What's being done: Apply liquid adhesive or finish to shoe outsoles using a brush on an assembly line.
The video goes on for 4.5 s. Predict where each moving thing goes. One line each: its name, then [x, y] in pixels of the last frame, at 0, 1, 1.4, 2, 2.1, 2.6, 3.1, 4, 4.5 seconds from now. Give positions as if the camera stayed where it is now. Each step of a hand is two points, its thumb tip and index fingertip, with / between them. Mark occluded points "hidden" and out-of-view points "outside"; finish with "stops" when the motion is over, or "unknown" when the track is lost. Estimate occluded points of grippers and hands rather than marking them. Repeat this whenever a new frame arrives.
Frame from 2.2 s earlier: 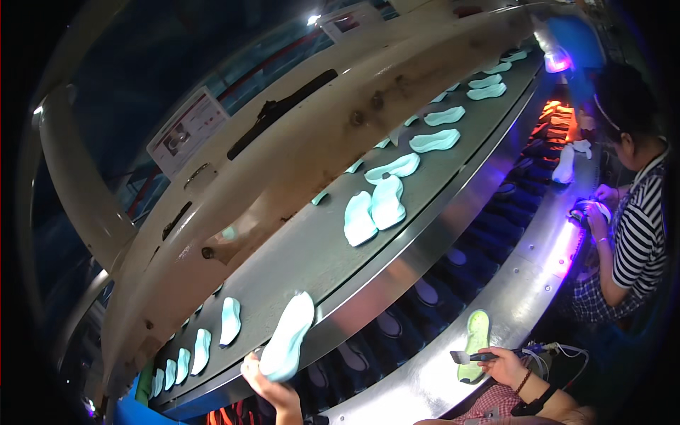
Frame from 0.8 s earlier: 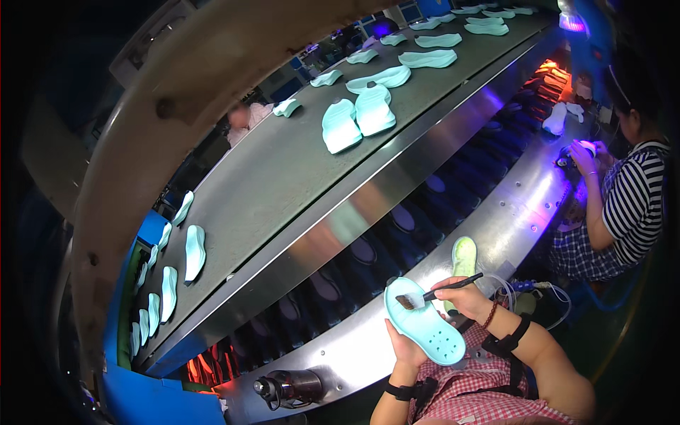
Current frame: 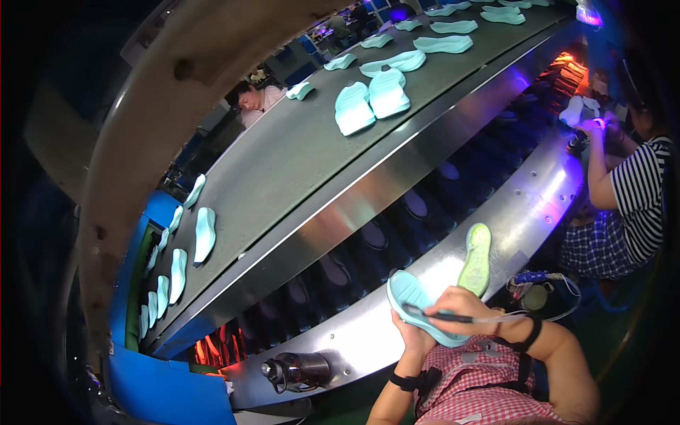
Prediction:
light blue shoe outsole: [423, 308] [426, 314] [409, 310] [386, 313] [387, 313] [418, 298] [462, 330] [421, 336] [413, 321]
black-handled glue brush with feed tube: [441, 316] [450, 292] [465, 320] [480, 313] [473, 321] [478, 337] [496, 338] [505, 335] [454, 329]
left hand: [390, 308]/[417, 288] [384, 314]/[413, 290] [372, 316]/[405, 288] [342, 332]/[375, 288] [343, 333]/[375, 289] [393, 321]/[426, 303] [441, 330]/[455, 322] [365, 345]/[393, 337] [374, 323]/[411, 297]
right hand: [436, 324]/[429, 313] [444, 303]/[438, 298] [454, 335]/[446, 329] [469, 332]/[460, 323] [466, 333]/[456, 325] [471, 350]/[461, 346] [492, 352]/[478, 352] [500, 349]/[489, 343] [451, 336]/[447, 330]

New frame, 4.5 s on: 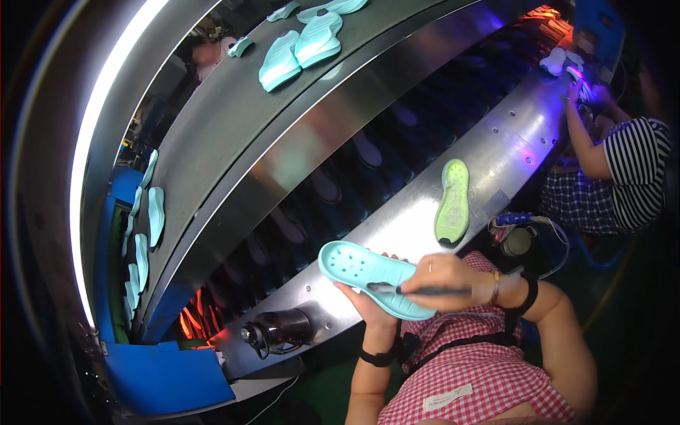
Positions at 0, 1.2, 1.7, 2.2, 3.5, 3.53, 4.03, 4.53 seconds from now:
light blue shoe outsole: [375, 278] [342, 282] [357, 250] [368, 241] [412, 257] [410, 258] [400, 256] [401, 255]
black-handled glue brush with feed tube: [420, 290] [441, 283] [436, 307] [452, 325] [445, 276] [445, 277] [442, 272] [425, 229]
left hand: [333, 284]/[371, 252] [296, 301]/[327, 253] [335, 288]/[355, 253] [340, 274]/[369, 246] [384, 275]/[405, 263] [383, 275]/[403, 262] [376, 276]/[396, 261] [379, 270]/[400, 257]
right hand: [417, 299]/[411, 292] [437, 298]/[424, 290] [427, 320]/[415, 313] [449, 338]/[436, 334] [439, 288]/[428, 282] [438, 287]/[428, 280] [433, 279]/[427, 270] [416, 236]/[413, 224]

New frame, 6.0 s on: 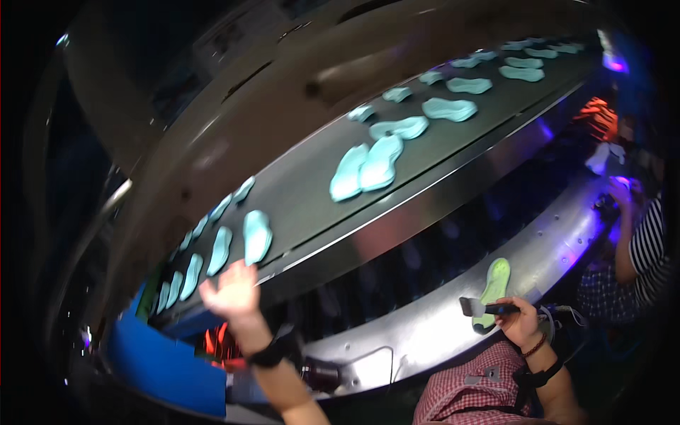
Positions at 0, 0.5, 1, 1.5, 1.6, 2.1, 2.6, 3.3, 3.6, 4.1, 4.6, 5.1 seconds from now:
light blue shoe outsole: [348, 173] [348, 173] [342, 159] [328, 221] [308, 263] [389, 354] [452, 338] [455, 338] [426, 330] [439, 338] [411, 333] [418, 329]
black-handled glue brush with feed tube: [491, 308] [491, 313] [498, 316] [496, 310] [496, 308] [496, 301] [480, 319] [464, 302] [461, 344] [469, 331] [473, 351] [478, 333]
left hand: [206, 277]/[221, 261] [353, 232]/[325, 206] [363, 189]/[349, 184] [290, 250]/[288, 246] [272, 287]/[276, 274] [357, 334]/[381, 321] [412, 330]/[449, 316] [419, 329]/[454, 312] [398, 328]/[425, 312] [402, 331]/[431, 312] [377, 338]/[409, 312] [378, 337]/[406, 308]
right hand: [518, 296]/[500, 300] [512, 303]/[495, 308] [515, 306]/[500, 310] [510, 303]/[497, 303] [504, 308]/[498, 302] [495, 306]/[494, 297] [479, 321]/[474, 314] [457, 307]/[454, 303] [457, 348]/[452, 340] [459, 340]/[453, 333] [466, 357]/[458, 349] [476, 340]/[470, 333]

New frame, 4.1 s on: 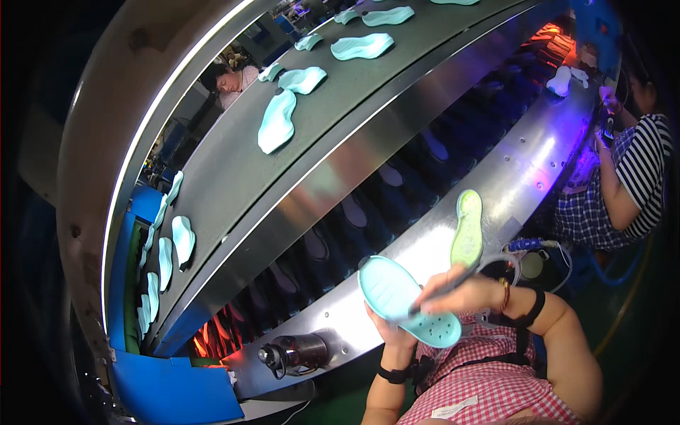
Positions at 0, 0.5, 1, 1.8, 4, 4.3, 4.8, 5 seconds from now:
light blue shoe outsole: [406, 302] [374, 302] [380, 296] [379, 296] [391, 276] [405, 278] [414, 285] [414, 285]
black-handled glue brush with feed tube: [436, 294] [446, 316] [449, 291] [452, 296] [467, 297] [462, 287] [455, 280] [455, 281]
left hand: [362, 301]/[390, 275] [338, 315]/[365, 280] [335, 316]/[359, 276] [356, 315]/[366, 280] [365, 298]/[365, 295] [382, 293]/[382, 294] [397, 298]/[395, 300] [398, 298]/[396, 299]
right hand: [426, 306]/[417, 298] [439, 324]/[428, 317] [449, 300]/[440, 293] [453, 300]/[446, 293] [461, 305]/[459, 295] [455, 296]/[452, 288] [451, 286]/[449, 283] [450, 286]/[449, 284]

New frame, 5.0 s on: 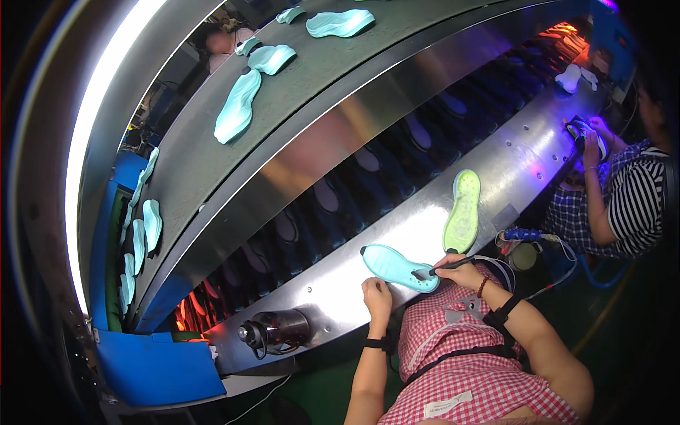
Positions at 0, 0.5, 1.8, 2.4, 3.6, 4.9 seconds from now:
light blue shoe outsole: [399, 268] [399, 268] [399, 268] [399, 268] [366, 272] [402, 259]
black-handled glue brush with feed tube: [443, 268] [443, 268] [441, 270] [441, 269] [437, 306] [459, 302]
left hand: [382, 281]/[379, 281] [378, 283]/[377, 283] [386, 282]/[382, 284] [381, 285]/[380, 285] [352, 290]/[381, 265] [365, 281]/[403, 264]
right hand: [437, 273]/[436, 270] [436, 274]/[436, 270] [433, 276]/[433, 272] [433, 276]/[433, 271] [424, 316]/[418, 307] [454, 319]/[444, 312]

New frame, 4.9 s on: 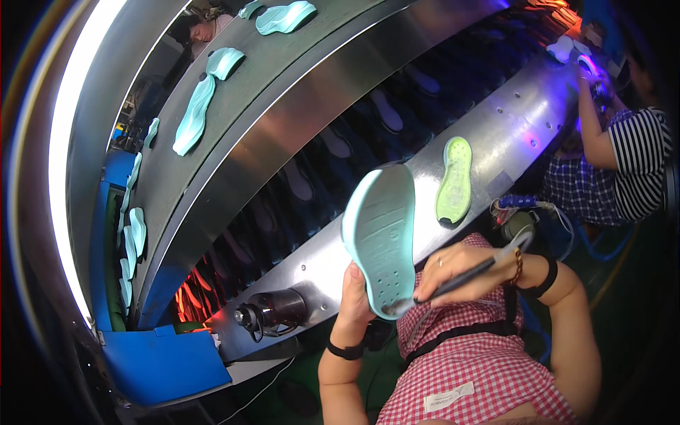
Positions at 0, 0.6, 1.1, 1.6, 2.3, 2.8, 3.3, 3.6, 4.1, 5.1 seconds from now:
light blue shoe outsole: [382, 240] [421, 269] [401, 267] [386, 261] [361, 264] [358, 239] [355, 225] [358, 221] [436, 229] [429, 246]
black-handled glue brush with feed tube: [444, 288] [472, 287] [475, 260] [443, 242] [453, 257] [445, 262] [460, 256] [476, 298] [486, 273] [508, 236]
left hand: [344, 267]/[385, 244] [390, 280]/[408, 263] [353, 303]/[384, 276] [334, 261]/[383, 230] [306, 284]/[345, 233] [338, 280]/[353, 232] [330, 272]/[358, 225] [330, 256]/[360, 219] [390, 243]/[418, 231] [400, 258]/[419, 249]
right hand: [439, 307]/[428, 299] [476, 295]/[459, 297] [476, 271]/[462, 263] [435, 258]/[426, 246] [445, 270]/[433, 259] [444, 277]/[434, 269] [450, 273]/[441, 262] [467, 313]/[461, 306] [485, 280]/[474, 280] [507, 251]/[484, 246]

